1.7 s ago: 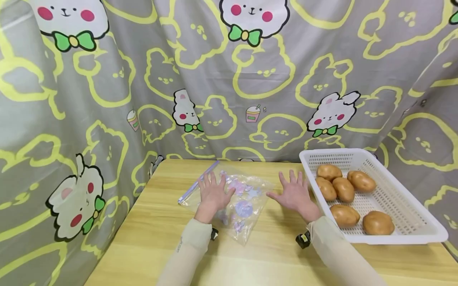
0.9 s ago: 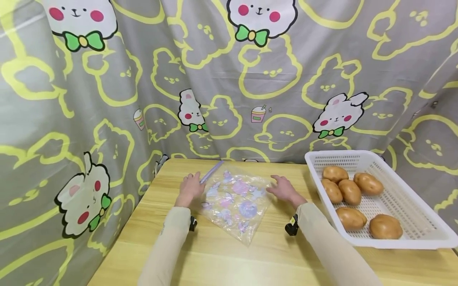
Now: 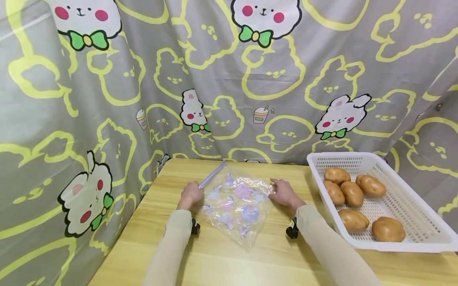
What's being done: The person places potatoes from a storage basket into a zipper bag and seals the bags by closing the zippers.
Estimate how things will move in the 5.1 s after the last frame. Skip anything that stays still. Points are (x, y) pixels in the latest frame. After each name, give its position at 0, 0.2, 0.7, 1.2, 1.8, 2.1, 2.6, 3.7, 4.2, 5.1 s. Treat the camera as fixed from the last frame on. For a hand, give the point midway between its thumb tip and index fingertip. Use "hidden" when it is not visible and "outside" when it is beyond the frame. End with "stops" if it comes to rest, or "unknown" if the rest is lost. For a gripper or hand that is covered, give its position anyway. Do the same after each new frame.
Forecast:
clear zipper bag with purple seal: (235, 204) (235, 205) (234, 198) (232, 196) (238, 195) (242, 195) (248, 195) (250, 198) (248, 198) (240, 200)
left hand: (200, 190) (200, 190) (199, 177) (203, 165) (214, 162) (218, 161) (225, 160) (215, 158) (214, 159) (223, 151)
right hand: (271, 188) (273, 188) (275, 191) (278, 205) (271, 183) (270, 166) (272, 153) (282, 157) (282, 161) (269, 184)

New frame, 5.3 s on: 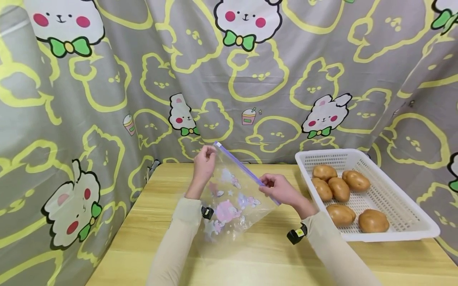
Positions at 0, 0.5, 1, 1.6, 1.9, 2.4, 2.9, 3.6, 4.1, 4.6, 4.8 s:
clear zipper bag with purple seal: (230, 200) (235, 192) (238, 193) (239, 194) (239, 195) (242, 194) stops
left hand: (214, 153) (219, 151) (243, 167) (248, 172) (249, 172) (250, 172) (252, 171) (251, 172) (249, 172) (248, 174) (243, 175)
right hand: (259, 188) (263, 189) (260, 192) (257, 196) (254, 196) (255, 195) (257, 193) (260, 194) (264, 193) (265, 189) (267, 187)

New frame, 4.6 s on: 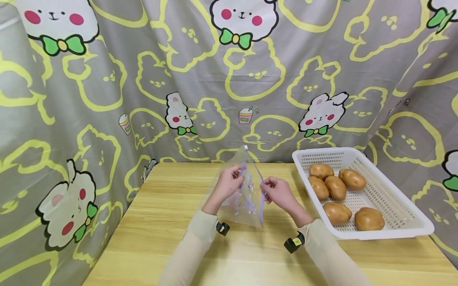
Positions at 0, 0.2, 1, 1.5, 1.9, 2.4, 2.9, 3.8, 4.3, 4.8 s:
left hand: (245, 173) (240, 174) (242, 178) (231, 177) (223, 174) (216, 176) (214, 176) (225, 173) (230, 171) (230, 172)
right hand: (261, 188) (264, 186) (262, 180) (267, 178) (267, 177) (267, 178) (267, 179) (268, 182) (287, 173) (309, 175)

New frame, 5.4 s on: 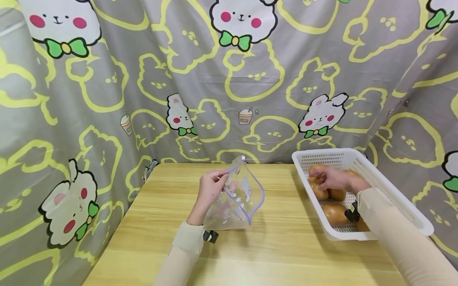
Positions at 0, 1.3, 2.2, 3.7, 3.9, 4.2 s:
brown potato: (318, 189) (317, 188) (318, 187) (306, 170) (300, 171) (286, 173)
right hand: (315, 184) (315, 186) (315, 188) (306, 168) (300, 169) (286, 171)

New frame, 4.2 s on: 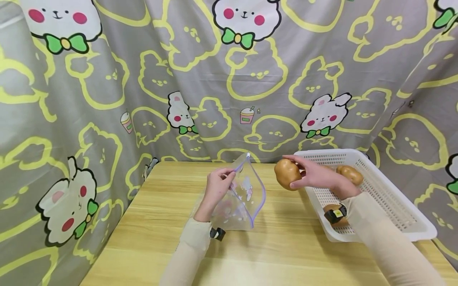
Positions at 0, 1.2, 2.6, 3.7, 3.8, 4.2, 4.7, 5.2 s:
brown potato: (288, 174) (258, 184) (241, 185) stops
right hand: (287, 172) (258, 183) (256, 182) (314, 187) (319, 189) (335, 200) (339, 207) (337, 209)

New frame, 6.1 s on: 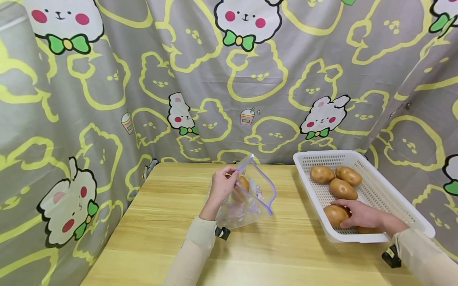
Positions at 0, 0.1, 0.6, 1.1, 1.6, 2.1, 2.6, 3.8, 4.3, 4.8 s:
brown potato: (338, 216) (338, 216) (341, 210) (338, 196) (317, 184) (295, 179) (276, 183) (262, 188) (256, 194) (254, 194)
right hand: (337, 217) (337, 217) (341, 210) (338, 196) (316, 182) (294, 177) (274, 181) (260, 188) (259, 187) (270, 179)

